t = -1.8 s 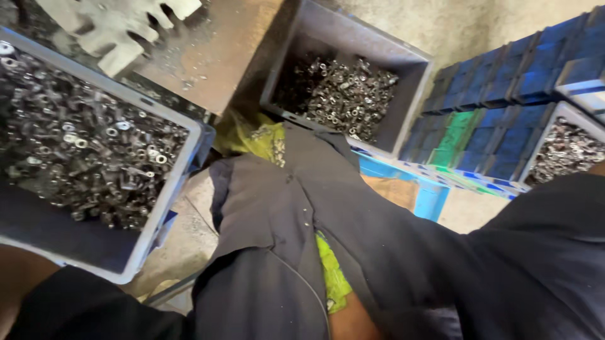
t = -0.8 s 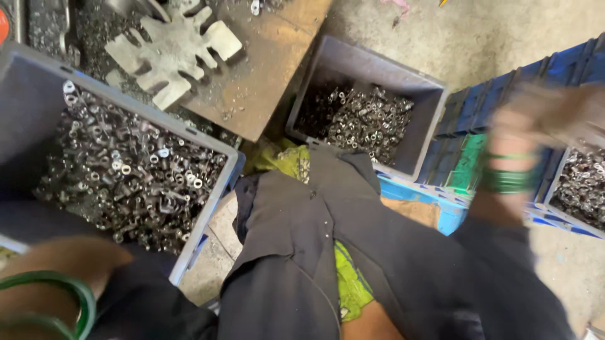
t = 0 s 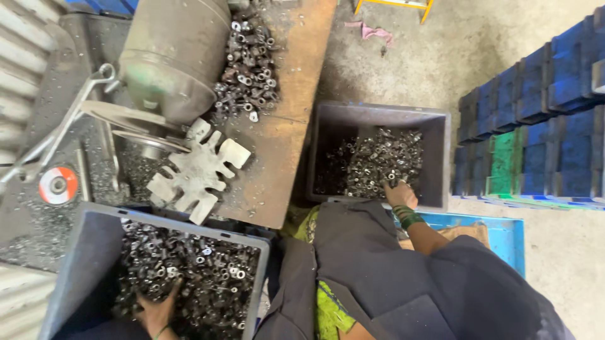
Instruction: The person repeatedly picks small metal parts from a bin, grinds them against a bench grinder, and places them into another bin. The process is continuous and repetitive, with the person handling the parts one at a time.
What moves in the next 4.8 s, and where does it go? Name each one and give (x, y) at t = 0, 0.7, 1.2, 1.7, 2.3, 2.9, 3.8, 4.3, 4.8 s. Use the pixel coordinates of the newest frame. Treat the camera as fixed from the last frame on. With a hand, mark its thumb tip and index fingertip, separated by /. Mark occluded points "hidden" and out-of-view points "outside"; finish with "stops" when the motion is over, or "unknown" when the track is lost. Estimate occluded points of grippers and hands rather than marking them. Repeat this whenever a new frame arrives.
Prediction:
handful of small metal parts: hidden hidden (174, 285) (158, 313) (153, 284) (201, 260) (184, 257) (190, 245) (190, 238)
small bunch of metal parts: hidden hidden hidden hidden hidden hidden (243, 184) (248, 170) (259, 153)
left hand: (182, 278)/(127, 283) (197, 284)/(163, 279) (191, 276)/(163, 279) (123, 306)/(135, 299) (125, 281)/(127, 271) (201, 254)/(196, 230) (162, 251)/(172, 244) (169, 242)/(170, 238) (179, 239)/(171, 230)
right hand: (382, 180)/(398, 186) (426, 122)/(403, 118) (352, 176)/(358, 168) (355, 166)/(353, 170) (427, 132)/(401, 123) (234, 262)/(210, 222) (242, 200)/(236, 187) (252, 174)/(251, 163) (257, 158)/(258, 149)

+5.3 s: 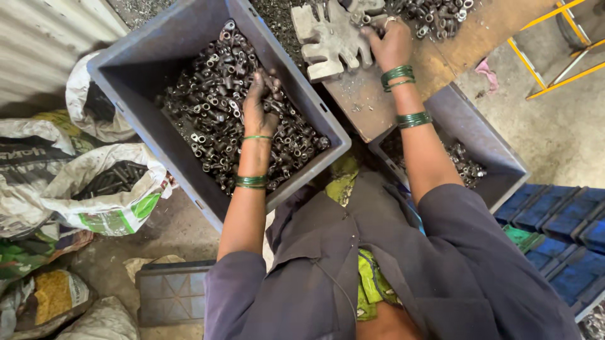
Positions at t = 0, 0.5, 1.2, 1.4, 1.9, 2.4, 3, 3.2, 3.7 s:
handful of small metal parts: (270, 94) (267, 89) (272, 85) (271, 87) (272, 85) (275, 86) (285, 85) (285, 79) (313, 112)
small bunch of metal parts: (371, 21) (367, 12) (363, 14) (369, 19) (363, 11) (377, 25) (383, 36) (404, 60) (340, 116)
left hand: (258, 76)/(264, 72) (267, 81)/(262, 70) (275, 80)/(267, 68) (275, 82)/(267, 70) (275, 83)/(269, 70) (276, 81)/(272, 68) (273, 77)/(285, 71) (284, 84)/(287, 70) (320, 118)/(323, 108)
right hand: (362, 27)/(373, 22) (358, 19)/(374, 15) (355, 21)/(368, 14) (358, 26)/(369, 25) (357, 18)/(367, 12) (363, 21)/(373, 21) (381, 44)/(390, 44) (399, 62)/(406, 58) (323, 124)/(327, 106)

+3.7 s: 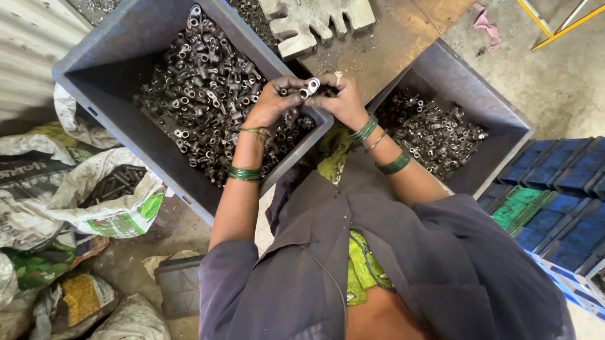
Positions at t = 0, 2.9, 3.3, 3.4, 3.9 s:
handful of small metal parts: (295, 91) (261, 63) (265, 68) (265, 71) (291, 84)
small bunch of metal parts: (323, 91) hidden (348, 3) (361, 14) hidden
left hand: (303, 95)/(306, 85) (264, 62)/(259, 55) (267, 62)/(265, 54) (265, 62)/(264, 54) (295, 87)/(294, 74)

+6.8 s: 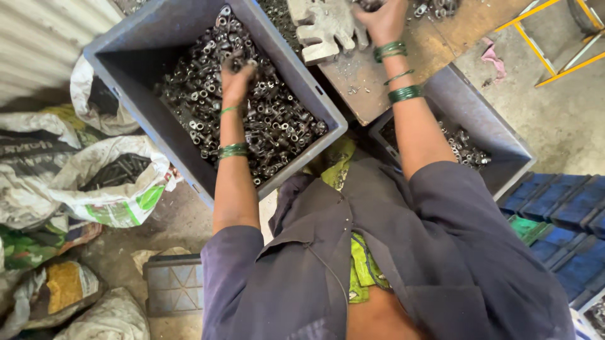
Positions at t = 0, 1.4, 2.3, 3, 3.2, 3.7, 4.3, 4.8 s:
small bunch of metal parts: (369, 5) (287, 90) (414, 133) hidden hidden hidden hidden hidden
left hand: (255, 61)/(244, 42) (271, 78)/(270, 75) (206, 57)/(198, 47) (199, 68)/(190, 56) (211, 69)/(200, 55) (239, 84)/(226, 68) (256, 107)/(230, 87) (261, 106)/(236, 88)
right hand: (347, 3)/(365, 1) (273, 95)/(281, 82) (436, 123)/(425, 122) (504, 161)/(501, 153) outside (577, 155)/(559, 149) (495, 147)/(504, 154) (439, 162)/(449, 157)

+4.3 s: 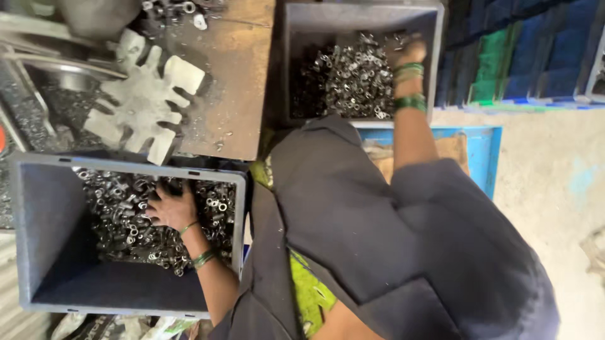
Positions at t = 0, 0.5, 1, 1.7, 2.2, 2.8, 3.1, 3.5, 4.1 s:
left hand: (188, 180)/(155, 184) (190, 176)/(159, 182) (192, 182)/(161, 187) (197, 183)/(165, 176) (193, 182)/(163, 177) (192, 177)/(166, 169) (160, 184)/(148, 181) (111, 199)/(119, 195) (124, 201)/(107, 202)
right hand: (397, 24)/(413, 19) (368, 73)/(373, 58) (334, 86)/(342, 75) (318, 54)/(315, 54) (324, 72)/(327, 76) (325, 92)/(334, 88) (326, 92)/(335, 89) (318, 99)/(326, 94) (315, 96)/(319, 84)

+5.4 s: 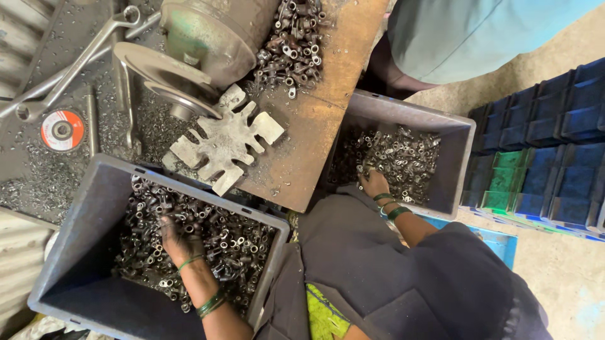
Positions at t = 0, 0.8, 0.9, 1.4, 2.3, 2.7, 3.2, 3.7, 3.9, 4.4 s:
left hand: (162, 218)/(166, 208) (161, 217)/(164, 208) (160, 217)/(164, 210) (164, 220)/(171, 210) (165, 225)/(172, 216) (172, 227)/(173, 224) (205, 221)/(193, 220) (217, 217)/(190, 215) (217, 216)/(188, 214) (220, 212)/(188, 214)

